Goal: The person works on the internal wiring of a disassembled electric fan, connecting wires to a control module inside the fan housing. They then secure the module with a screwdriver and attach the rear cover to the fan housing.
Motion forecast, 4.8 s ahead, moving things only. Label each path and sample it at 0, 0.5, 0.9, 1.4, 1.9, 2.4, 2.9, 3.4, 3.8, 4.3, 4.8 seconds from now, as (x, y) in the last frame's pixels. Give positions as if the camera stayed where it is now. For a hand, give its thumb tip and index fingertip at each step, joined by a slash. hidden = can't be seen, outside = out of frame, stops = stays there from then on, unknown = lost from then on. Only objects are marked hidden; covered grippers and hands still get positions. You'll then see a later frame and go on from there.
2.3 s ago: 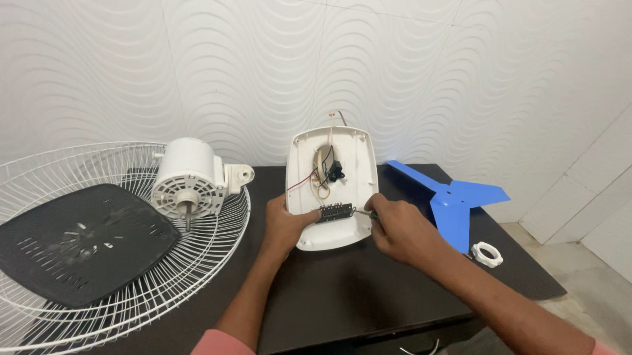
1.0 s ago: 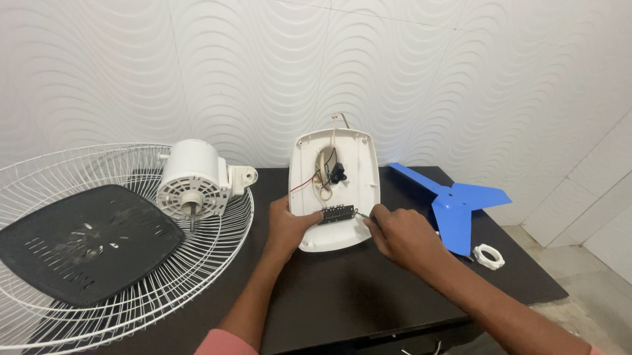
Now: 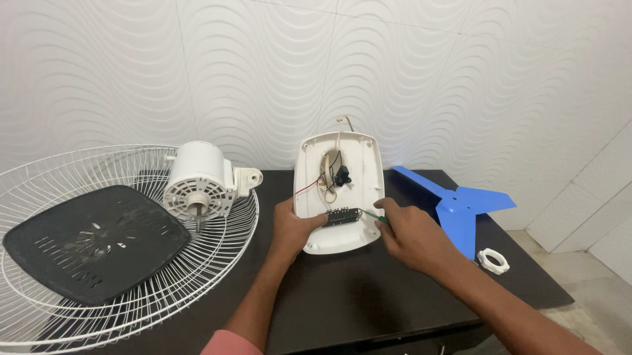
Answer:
right hand: (380, 224)/(382, 212) (381, 224)/(380, 224) (380, 229)/(383, 227) (380, 211)/(386, 220) (383, 224)/(390, 223) (380, 218)/(393, 227) (391, 226)/(386, 216) (378, 222)/(387, 224) (383, 211)/(385, 238) (380, 225)/(384, 212) (385, 225)/(386, 219)

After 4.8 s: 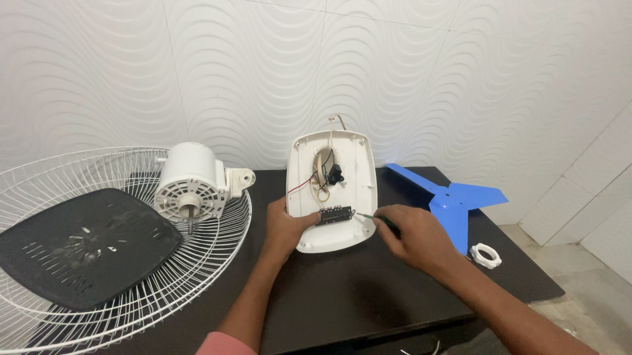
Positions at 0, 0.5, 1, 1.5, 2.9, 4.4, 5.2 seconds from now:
right hand: (377, 223)/(378, 217) (374, 223)/(375, 218) (378, 207)/(378, 221) (372, 228)/(385, 227) (371, 218)/(378, 225) (379, 224)/(382, 214) (374, 222)/(384, 221)

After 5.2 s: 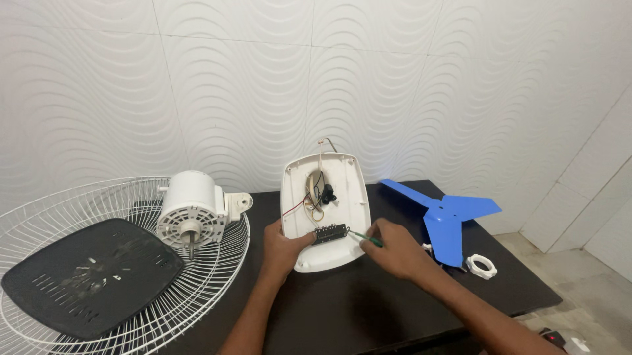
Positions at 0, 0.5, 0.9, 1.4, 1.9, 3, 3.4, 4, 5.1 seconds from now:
right hand: (365, 241)/(376, 239) (372, 240)/(375, 236) (367, 244)/(372, 240) (367, 242)/(370, 237) (367, 243)/(370, 238) (361, 242)/(369, 243) (362, 230)/(370, 244) (364, 242)/(372, 246) (368, 231)/(360, 242)

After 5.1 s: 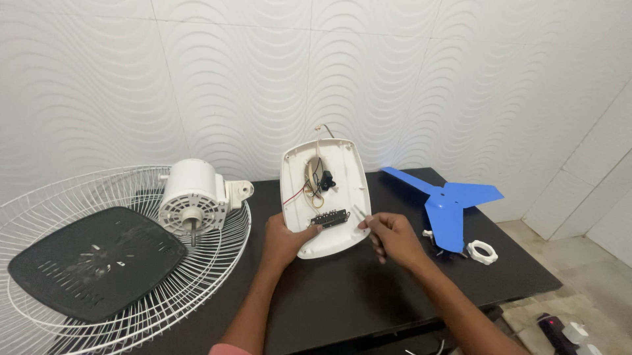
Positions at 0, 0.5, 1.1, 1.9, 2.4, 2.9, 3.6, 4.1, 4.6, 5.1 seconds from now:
green-handled screwdriver: (370, 224) (364, 222) (364, 224) (380, 213) (399, 214) (388, 223) (386, 235) stops
black vented cover plate: (99, 262) (99, 262) (99, 262) (99, 262) (99, 262) (99, 262) (99, 262) (99, 262) (102, 251) (103, 244)
left hand: (318, 229)/(311, 219) (310, 231)/(306, 213) (310, 222)/(310, 218) (319, 234)/(312, 221) (313, 213)/(307, 210) (300, 206)/(258, 180) (317, 231)/(293, 178) (124, 314)/(82, 229) (109, 312)/(92, 301) (103, 293)/(101, 294)
right hand: (369, 218)/(361, 229) (360, 221)/(363, 219) (357, 222)/(360, 219) (378, 213)/(376, 222) (396, 217)/(399, 212) (388, 228)/(389, 217) (357, 219)/(360, 201) (175, 264)/(165, 245) (141, 299)/(127, 254) (136, 300)/(129, 259)

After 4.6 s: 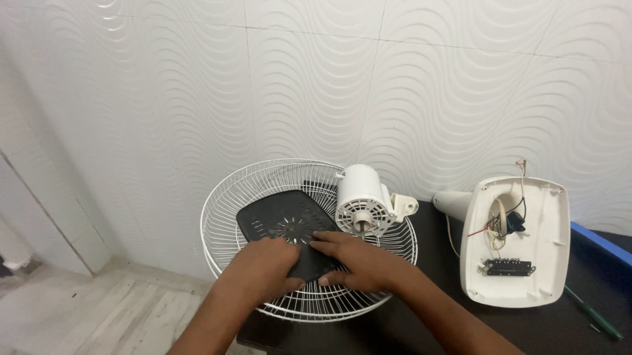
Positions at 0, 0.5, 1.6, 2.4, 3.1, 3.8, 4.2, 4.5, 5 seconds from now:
white fan base housing: (515, 242) (515, 242) (515, 242) (515, 242) (506, 249) stops
black vented cover plate: (290, 233) (292, 227) (414, 199) (520, 255) (504, 253) (501, 252) (500, 252) (504, 251) (510, 251)
left hand: (294, 287)/(282, 272) (289, 269)/(288, 268) (387, 160)/(380, 140) (508, 217)/(508, 184) (490, 230)/(459, 201) (485, 231)/(466, 220) (484, 229)/(464, 224) (490, 232)/(475, 226) (473, 230)/(476, 209)
right hand: (320, 286)/(311, 242) (317, 285)/(312, 247) (479, 228)/(459, 222) (577, 265)/(577, 267) (563, 262)/(569, 266) (558, 260)/(567, 262) (557, 261)/(565, 262) (559, 262)/(548, 281) (561, 264)/(546, 284)

